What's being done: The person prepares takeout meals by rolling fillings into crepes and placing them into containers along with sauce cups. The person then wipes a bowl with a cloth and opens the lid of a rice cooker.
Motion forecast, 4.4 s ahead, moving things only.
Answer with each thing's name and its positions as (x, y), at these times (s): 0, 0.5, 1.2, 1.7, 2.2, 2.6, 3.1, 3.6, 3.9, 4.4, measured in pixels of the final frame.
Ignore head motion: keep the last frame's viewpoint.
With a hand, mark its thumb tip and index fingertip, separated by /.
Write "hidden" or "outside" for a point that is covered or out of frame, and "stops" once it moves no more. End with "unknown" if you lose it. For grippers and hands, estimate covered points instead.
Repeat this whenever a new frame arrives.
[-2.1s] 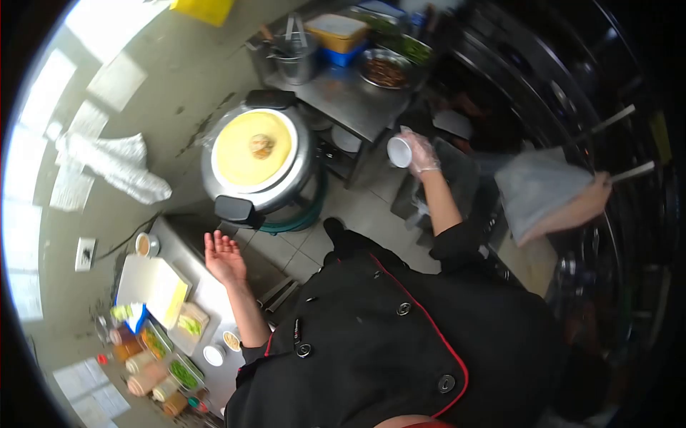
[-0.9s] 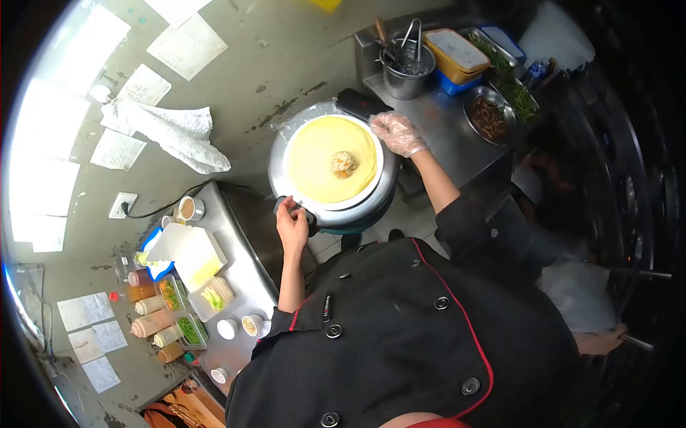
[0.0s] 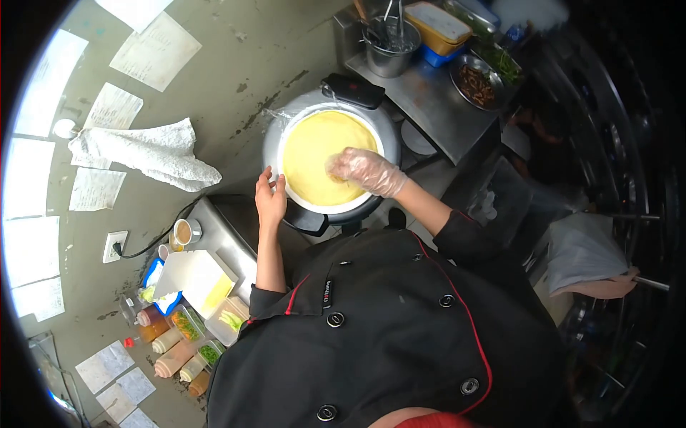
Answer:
mound of shredded filling: (336, 168) (341, 166) (337, 169) (332, 173) (324, 178) (335, 172) (331, 175) (325, 176) (328, 175) (335, 171)
left hand: (280, 177)/(268, 168) (280, 175)/(275, 165) (278, 183)/(275, 173) (276, 184)/(274, 175) (272, 166)/(269, 156) (284, 177)/(282, 168) (281, 182)/(278, 174) (274, 188)/(272, 180) stops
right hand: (341, 174)/(335, 170) (346, 170)/(345, 170) (343, 174)/(340, 162) (340, 188)/(325, 161) (329, 193)/(307, 163) (353, 181)/(334, 155) (338, 188)/(321, 164) (317, 185)/(318, 173) (328, 171)/(331, 168) (349, 191)/(334, 150)

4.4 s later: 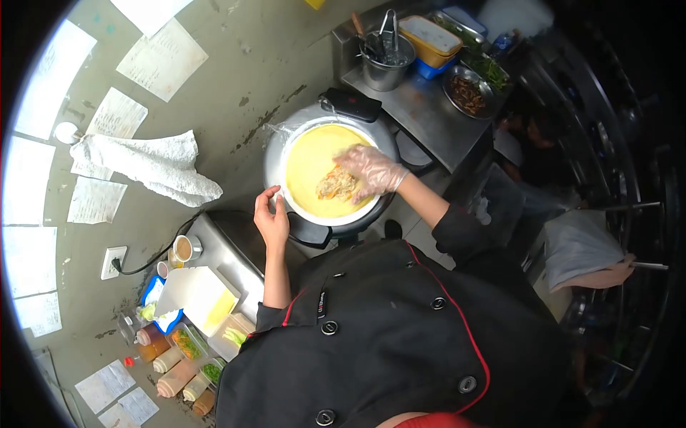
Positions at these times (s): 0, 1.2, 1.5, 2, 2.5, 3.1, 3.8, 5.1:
mound of shredded filling: (338, 184) (341, 181) (337, 182) (336, 184) (325, 191) (328, 189) (337, 185) (333, 185)
left hand: (277, 197)/(275, 189) (278, 190)/(275, 182) (277, 194)/(275, 185) (274, 194)/(271, 186) (264, 202)/(262, 194) (262, 201)/(261, 193) (266, 202)/(263, 195) (271, 198)/(268, 191)
right hand: (353, 202)/(337, 163) (361, 187)/(347, 157) (353, 177)/(350, 170) (348, 177)/(342, 176) (331, 191)/(324, 186) (332, 203)/(316, 176) (351, 196)/(331, 165) (351, 197)/(334, 166)

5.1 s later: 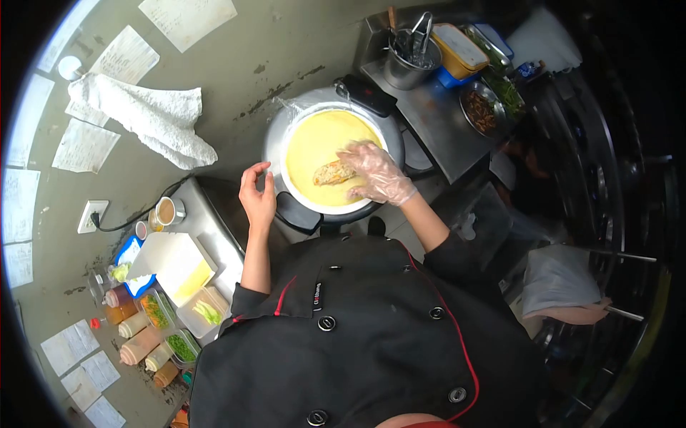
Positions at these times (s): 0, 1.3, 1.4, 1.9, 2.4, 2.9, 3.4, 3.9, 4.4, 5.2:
mound of shredded filling: (336, 172) (341, 172) (342, 173) (343, 172) (344, 171) (345, 172) (339, 174) (335, 180) (349, 171) (351, 168)
left hand: (269, 174)/(267, 166) (317, 193)/(305, 168) (328, 196)/(316, 166) (333, 190)/(325, 166) (339, 192)/(329, 164) (339, 191)/(330, 164) (327, 190)/(316, 158) (182, 135)/(150, 156) (180, 128)/(175, 140) (333, 198)/(334, 186)
right hand: (351, 189)/(341, 153) (359, 188)/(341, 149) (359, 187)/(342, 151) (359, 184)/(349, 155) (361, 187)/(351, 153) (356, 189)/(348, 155) (343, 192)/(337, 156) (325, 192)/(323, 175) (348, 175)/(351, 149) (397, 154)/(391, 148)

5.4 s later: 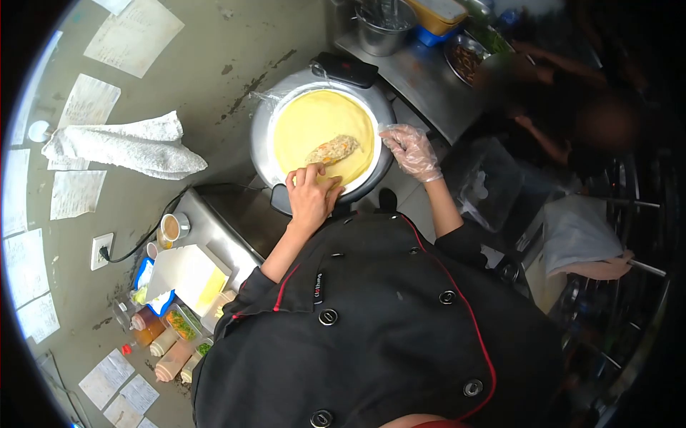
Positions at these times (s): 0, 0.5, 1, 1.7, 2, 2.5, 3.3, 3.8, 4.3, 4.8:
round yellow crepe: (323, 138) (325, 135) (325, 135) (322, 136) (320, 136) (321, 134) (323, 133) (328, 132) (326, 129) (337, 129)
left hand: (340, 189)/(337, 180) (348, 180)/(342, 178) (344, 171)/(339, 166) (326, 171)/(324, 163) (316, 144)/(311, 140) (314, 133)/(306, 132) (315, 140)/(307, 134) (319, 149)/(325, 141) (327, 151)/(331, 142) (338, 146)/(330, 143)
right hand: (388, 140)/(384, 134) (400, 148)/(398, 142) (368, 169)/(365, 157) (345, 154)/(348, 147) (329, 134)/(333, 128) (327, 123)/(328, 119) (339, 118)/(337, 111) (365, 137)/(360, 127) (361, 144)/(348, 133) (370, 143)/(359, 128)

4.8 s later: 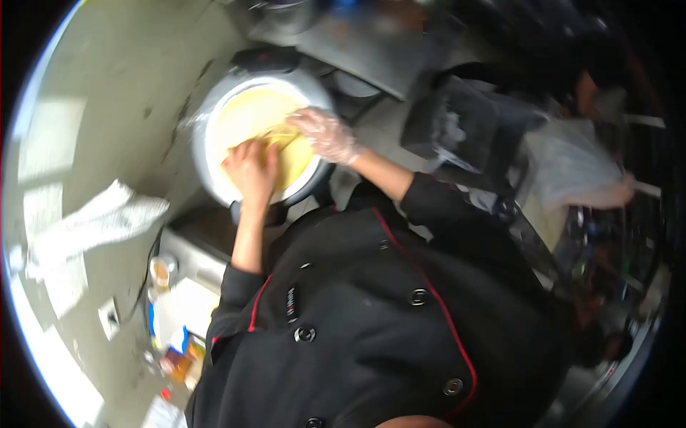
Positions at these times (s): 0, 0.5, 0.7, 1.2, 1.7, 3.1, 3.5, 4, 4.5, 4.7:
round yellow crepe: (263, 131) (275, 120) (276, 120) (292, 153) stops
large white bowl: hidden hidden hidden hidden (544, 254) (507, 212) (547, 259) (539, 279) (539, 212) (539, 212)
left hand: (273, 146)/(264, 145) (274, 130)/(258, 135) (277, 124)/(262, 125) (433, 148)/(419, 135) (504, 264)/(506, 261) (450, 194)/(448, 193) (448, 210)/(446, 211) (445, 218)/(444, 217) (399, 223)/(399, 221) (413, 230)/(413, 226)
right hand: (304, 130)/(287, 120) (357, 134)/(355, 118) (386, 146)/(387, 131) (425, 198)/(425, 197) (471, 272)/(468, 271) (478, 189)/(472, 188) (478, 245)/(477, 243) (481, 282)/(486, 274) (488, 168)/(483, 163) (487, 166)/(482, 162)

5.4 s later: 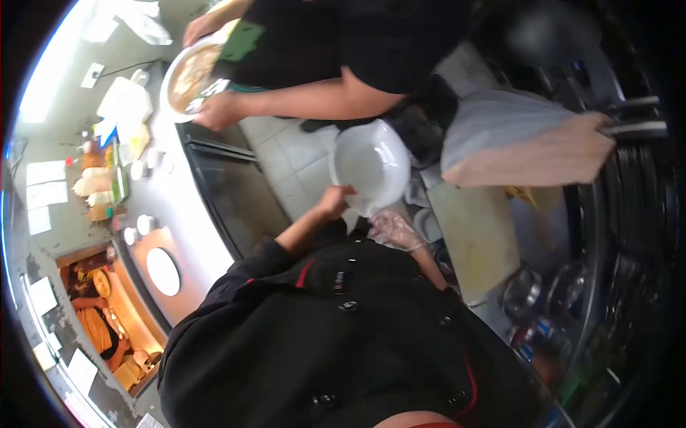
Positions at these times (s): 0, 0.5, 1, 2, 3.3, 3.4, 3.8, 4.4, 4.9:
large white bowl: (370, 166) (324, 216) (463, 133) (526, 132) (520, 258) (512, 251) (546, 257) (540, 247) (509, 252)
peach cloth: (536, 160) (524, 155) (540, 92) (549, 103) (559, 132) (564, 136) (564, 136) (544, 132) (553, 107)
left hand: (354, 190)/(358, 185) (366, 193)/(374, 184) (457, 152)/(465, 113) (423, 160)/(429, 109) (374, 181)/(397, 158) (368, 177)/(394, 159) (412, 185)/(426, 162) (434, 199)/(450, 168) (404, 187)/(411, 152)
right hand: (378, 217)/(381, 213) (481, 169)/(488, 162) (459, 99)/(452, 92) (442, 129)/(446, 127) (507, 177)/(512, 163) (510, 195)/(500, 174) (512, 182)/(516, 174) (453, 171)/(457, 161) (512, 132)/(516, 130)

